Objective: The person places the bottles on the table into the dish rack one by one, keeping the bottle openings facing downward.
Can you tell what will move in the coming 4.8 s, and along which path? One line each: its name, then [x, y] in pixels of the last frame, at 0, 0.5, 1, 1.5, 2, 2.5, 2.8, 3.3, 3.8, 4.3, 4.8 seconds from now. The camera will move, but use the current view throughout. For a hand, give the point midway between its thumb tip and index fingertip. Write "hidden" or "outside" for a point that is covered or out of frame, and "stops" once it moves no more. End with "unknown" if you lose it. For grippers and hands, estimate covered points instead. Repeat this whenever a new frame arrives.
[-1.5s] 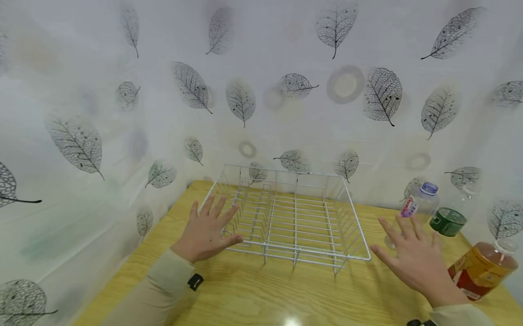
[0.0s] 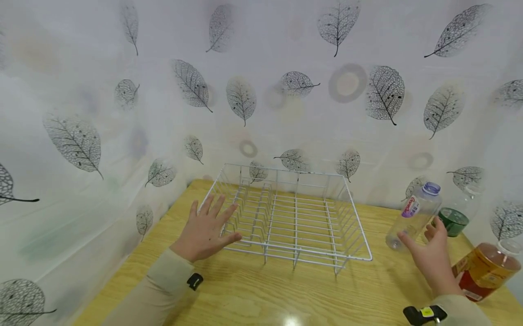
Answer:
clear plastic bottle with purple label: [413, 216] [413, 216] [414, 214] [408, 200] [382, 184] [331, 189] [311, 201] [302, 209] [297, 212] [305, 201] [310, 194]
left hand: [238, 220] [241, 219] [241, 219] [239, 217] [244, 211] [267, 199] [288, 199] [291, 209] [290, 214] [285, 206] [290, 205]
right hand: [422, 224] [412, 224] [405, 225] [403, 215] [384, 203] [351, 204] [333, 206] [315, 211] [311, 213] [328, 192] [337, 186]

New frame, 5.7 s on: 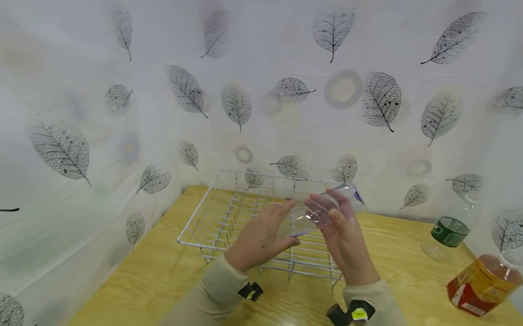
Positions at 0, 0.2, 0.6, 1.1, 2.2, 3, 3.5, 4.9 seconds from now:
clear plastic bottle with purple label: [319, 210] [323, 209] [327, 209] [326, 210] [326, 208] [316, 187] [304, 179] [288, 174]
left hand: [297, 221] [296, 220] [287, 213] [241, 207] [198, 203] stops
right hand: [327, 200] [332, 199] [339, 198] [340, 197] [338, 197] [323, 175] [308, 166] [290, 165]

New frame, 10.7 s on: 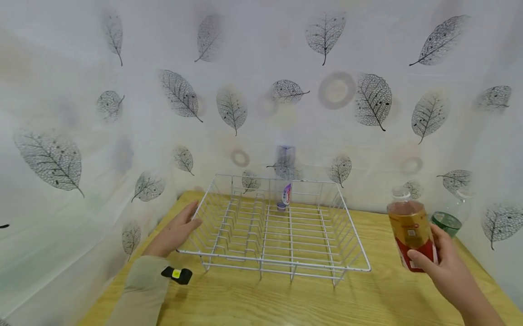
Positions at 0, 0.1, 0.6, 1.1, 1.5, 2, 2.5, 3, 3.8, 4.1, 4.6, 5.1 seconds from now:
plastic bottle with red and yellow label: [412, 234] [401, 231] [365, 227] [328, 228] [305, 224] [295, 226] [298, 229] [298, 226] [300, 217] [301, 211] [306, 204] [318, 211]
left hand: [199, 208] [200, 207] [215, 205] [238, 211] [267, 213] [293, 229] [297, 232] [295, 230] [293, 220] [293, 214] [297, 211] [310, 219]
right hand: [419, 234] [408, 233] [372, 229] [336, 229] [312, 227] [298, 228] [299, 232] [297, 229] [330, 194] [337, 190] [324, 195] [321, 195]

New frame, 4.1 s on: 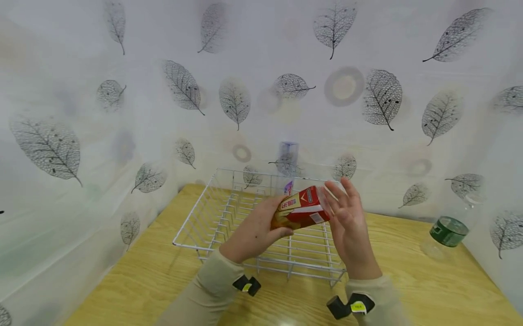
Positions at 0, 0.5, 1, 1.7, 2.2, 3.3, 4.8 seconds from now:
plastic bottle with red and yellow label: [299, 210] [303, 204] [314, 212] [314, 217] [318, 217] [322, 217] [316, 204]
left hand: [292, 213] [296, 210] [309, 218] [295, 220] [255, 208] [202, 200] [196, 204]
right hand: [339, 190] [324, 194] [322, 194] [319, 195] [324, 195] [327, 195] [320, 180]

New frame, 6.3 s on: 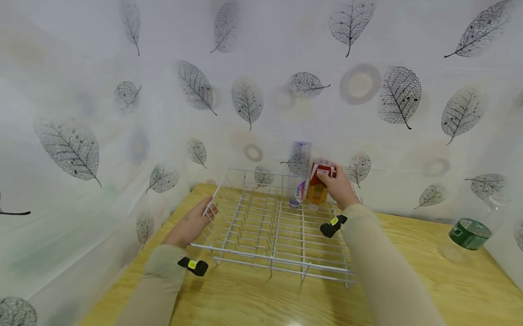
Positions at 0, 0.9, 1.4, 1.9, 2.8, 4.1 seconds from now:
right hand: [325, 166] [331, 166] [347, 160] [378, 163] [496, 209] [474, 236]

